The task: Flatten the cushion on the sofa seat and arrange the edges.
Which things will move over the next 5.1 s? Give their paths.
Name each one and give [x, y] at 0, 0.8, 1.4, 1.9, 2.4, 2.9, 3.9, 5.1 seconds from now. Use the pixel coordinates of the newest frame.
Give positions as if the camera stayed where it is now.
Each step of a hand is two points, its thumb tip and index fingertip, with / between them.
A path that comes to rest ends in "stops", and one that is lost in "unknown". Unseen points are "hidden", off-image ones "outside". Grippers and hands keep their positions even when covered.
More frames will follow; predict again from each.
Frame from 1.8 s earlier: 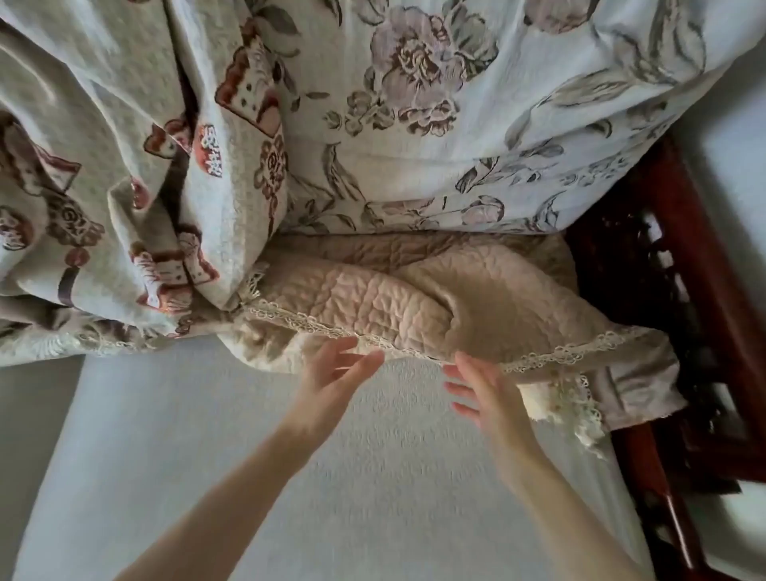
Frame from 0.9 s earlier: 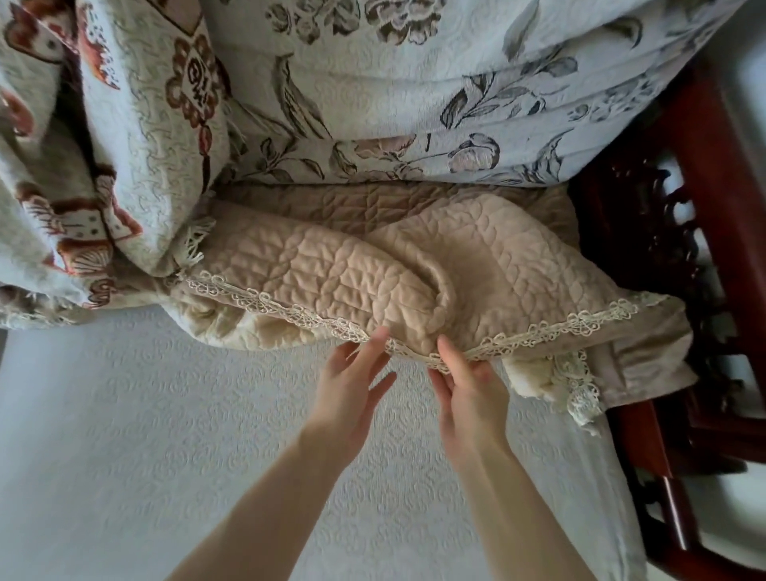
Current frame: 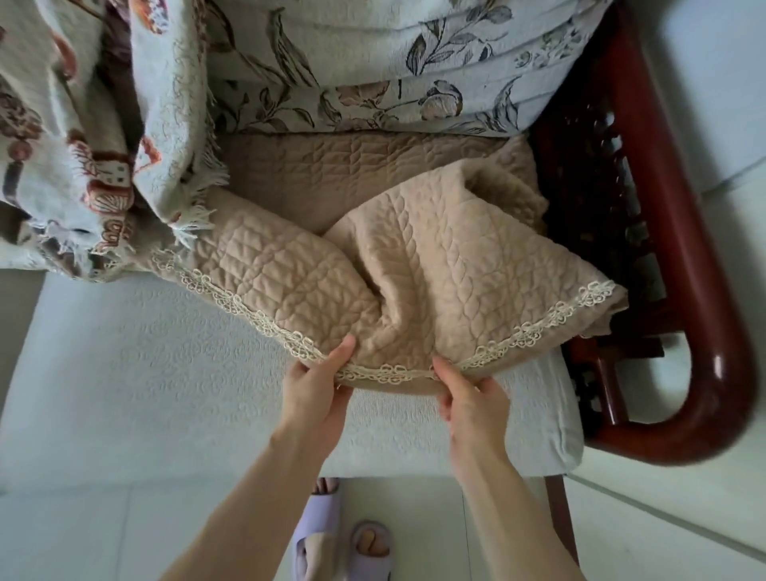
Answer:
beige quilted seat cover with lace trim: [389, 258] [348, 317] [356, 337] [371, 352] [402, 361] [391, 356] [329, 351] [183, 355]
left hand: [357, 342]/[351, 332] [345, 437]/[342, 427] [367, 470]/[362, 465] [358, 488]/[352, 486] [405, 492]/[394, 489] [392, 516]/[387, 503] [239, 453]/[250, 456] [120, 521]/[146, 521]
right hand: [431, 361]/[445, 370] [428, 445]/[436, 428] [473, 466]/[460, 454] [538, 461]/[521, 447] [602, 535]/[628, 542] [434, 514]/[429, 498] [341, 500]/[349, 498] [129, 502]/[144, 504]

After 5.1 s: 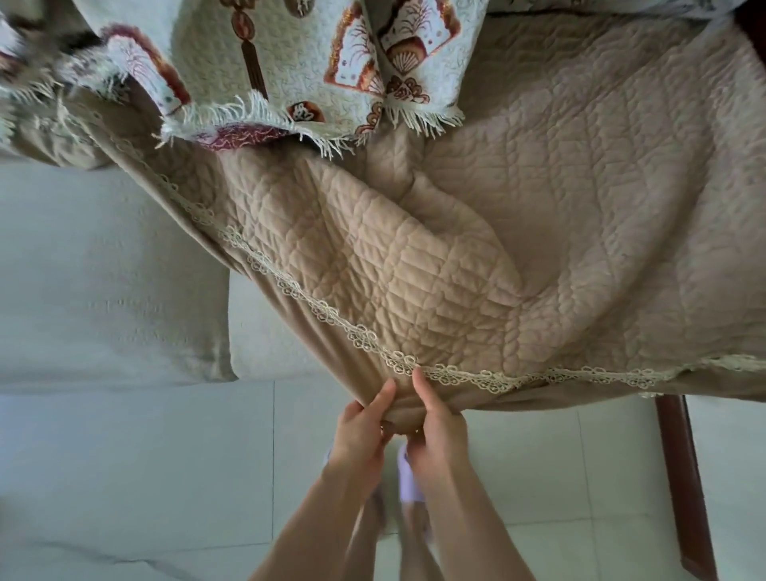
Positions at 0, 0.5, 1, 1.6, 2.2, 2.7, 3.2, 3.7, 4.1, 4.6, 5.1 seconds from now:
beige quilted seat cover with lace trim: [455, 234] [421, 241] [397, 247] [305, 256] [223, 255] [190, 258] [129, 255] [66, 253] [11, 240] outside outside
left hand: [398, 388]/[405, 392] [337, 344]/[342, 355] [291, 339]/[298, 338] [227, 389]/[253, 386] [154, 384]/[167, 390] [95, 355]/[114, 357] [19, 327]/[86, 328] [8, 387]/[60, 383] outside outside outside
right hand: [408, 370]/[402, 377] [397, 368]/[382, 375] [357, 387]/[360, 387] [251, 377]/[255, 379] [164, 372]/[175, 376] [154, 374]/[176, 381] [91, 366]/[126, 386] [34, 384]/[56, 387] [5, 375]/[45, 376] outside outside

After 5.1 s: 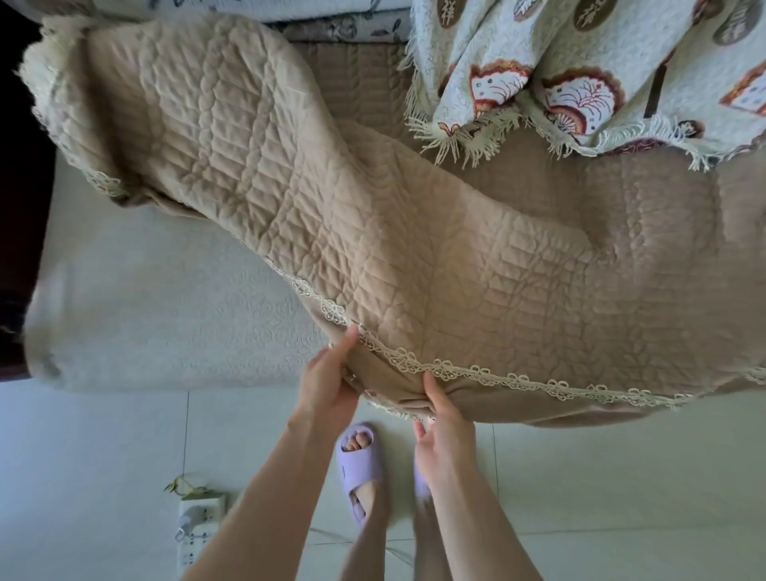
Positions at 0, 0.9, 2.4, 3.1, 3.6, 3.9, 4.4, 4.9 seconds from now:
beige quilted seat cover with lace trim: [413, 240] [383, 234] [310, 236] [288, 241] [290, 242] [255, 253] [263, 252] [287, 244]
left hand: [363, 323]/[368, 324] [274, 318]/[295, 316] [78, 299]/[114, 294] [3, 333]/[56, 328] [17, 342]/[38, 337] outside [9, 397]/outside [62, 415]/[35, 390]
right hand: [428, 376]/[427, 378] [364, 352]/[368, 349] [212, 347]/[213, 355] [173, 351]/[190, 354] [173, 389]/[191, 373] [153, 373]/[150, 387] [165, 393]/[173, 405] [156, 412]/[156, 444]

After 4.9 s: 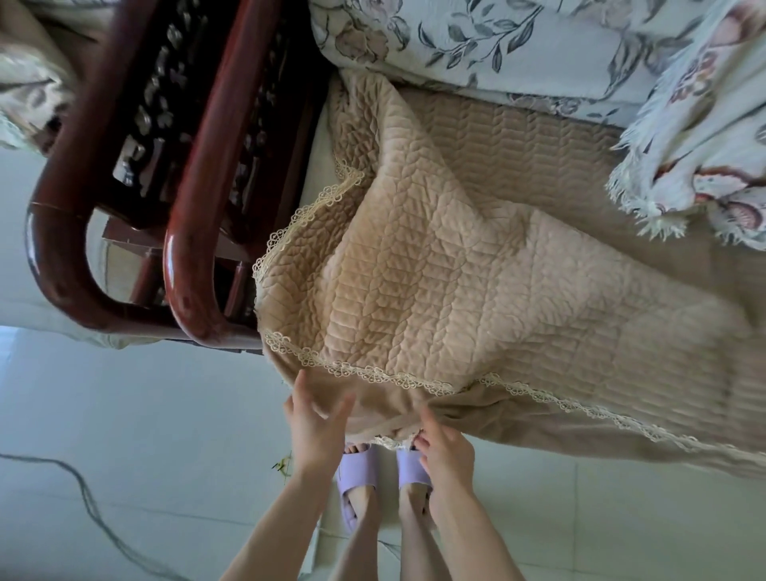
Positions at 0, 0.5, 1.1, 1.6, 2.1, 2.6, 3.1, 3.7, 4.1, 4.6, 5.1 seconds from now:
beige quilted seat cover with lace trim: [497, 281] [497, 281] [469, 247] [446, 247] [430, 237] [430, 250] [429, 252] [428, 243] [429, 244] [421, 237] [424, 235]
left hand: [353, 392]/[323, 366] [393, 302]/[352, 275] [415, 174]/[360, 168] [385, 165]/[345, 161] [340, 163]/[303, 165] [397, 166]/[366, 129] [377, 171]/[373, 162] [373, 158]/[373, 159] [378, 144]/[359, 125] [346, 152]/[340, 165] [370, 158]/[338, 136]
right hand: [420, 404]/[419, 430] [450, 299]/[461, 292] [451, 169]/[463, 160] [426, 178]/[432, 179] [426, 151]/[435, 146] [433, 165]/[445, 150] [448, 178]/[447, 176] [465, 137]/[463, 137] [437, 147]/[445, 126] [450, 112]/[447, 114] [388, 120]/[386, 105]

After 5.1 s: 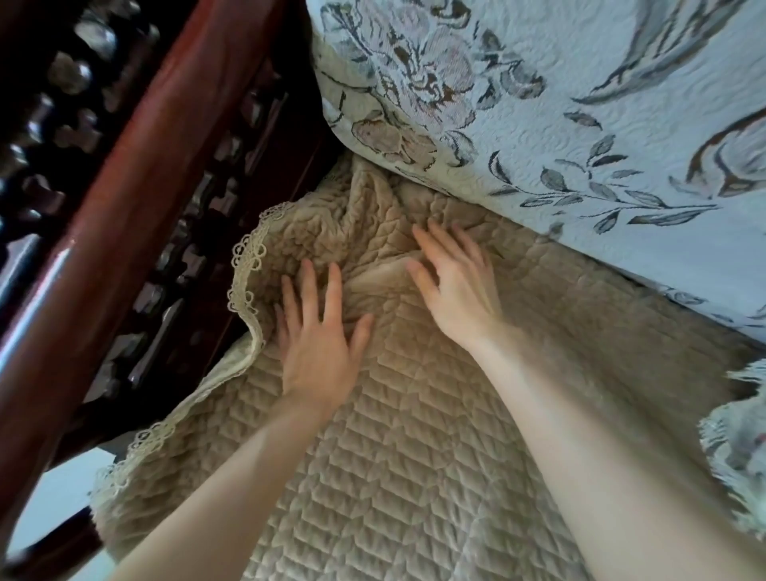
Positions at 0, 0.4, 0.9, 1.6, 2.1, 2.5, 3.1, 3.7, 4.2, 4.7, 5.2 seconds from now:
beige quilted seat cover with lace trim: [425, 383] [416, 381] [410, 378] [400, 372] [402, 366] [401, 374] [399, 378] [396, 363] [390, 361] [394, 353] [395, 344]
left hand: [366, 309]/[329, 260] [353, 312]/[298, 262] [346, 335]/[283, 288] [334, 309]/[286, 265] [345, 288]/[286, 262] [351, 322]/[271, 282] [343, 349]/[266, 307] [367, 328]/[284, 267] [368, 325]/[288, 250] [374, 308]/[298, 245] [384, 270]/[321, 211]
right hand: [410, 259]/[415, 224] [377, 261]/[374, 214] [345, 231]/[346, 188] [316, 240]/[316, 200] [305, 246]/[310, 217] [305, 265]/[299, 234] [289, 268]/[295, 230] [324, 218]/[339, 171] [315, 223]/[317, 190] [316, 227]/[320, 195] [325, 206]/[338, 169]

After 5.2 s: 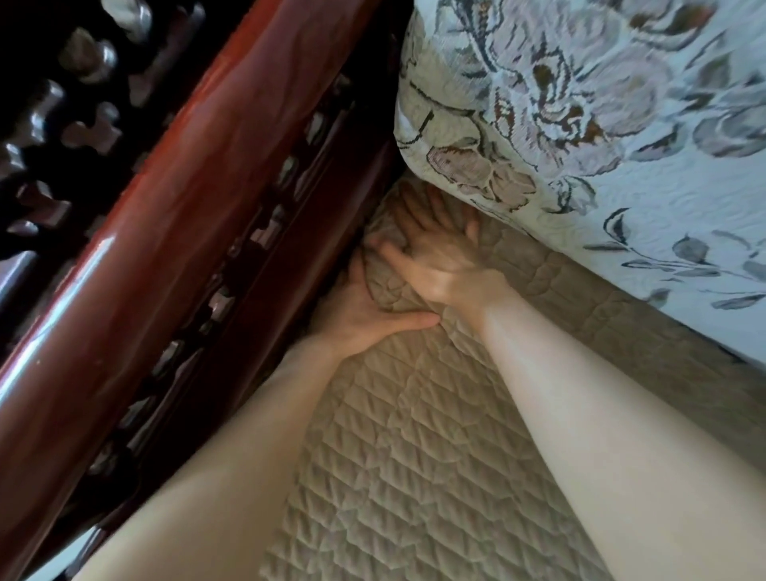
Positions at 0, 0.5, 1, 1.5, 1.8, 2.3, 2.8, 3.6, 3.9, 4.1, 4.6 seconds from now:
beige quilted seat cover with lace trim: [443, 407] [450, 464] [456, 491] [451, 482] [445, 489] [442, 518] [433, 534] [429, 539] [431, 546] [436, 518] [447, 514]
left hand: [440, 320]/[366, 236] [396, 462]/[282, 373] [343, 502]/[258, 429] [338, 505]/[248, 412] [322, 521]/[237, 446] [302, 574]/[214, 479] outside/[209, 487] [268, 579]/[194, 495] outside/[222, 499] [332, 557]/[235, 465] [380, 503]/[279, 410]
right hand: [375, 234]/[391, 190] [337, 361]/[343, 290] [311, 410]/[300, 357] [258, 427]/[261, 388] [257, 431]/[262, 388] [256, 527]/[238, 431] [239, 547]/[226, 445] [231, 558]/[234, 441] [276, 505]/[268, 383] [267, 467]/[276, 360] [325, 385]/[326, 287]

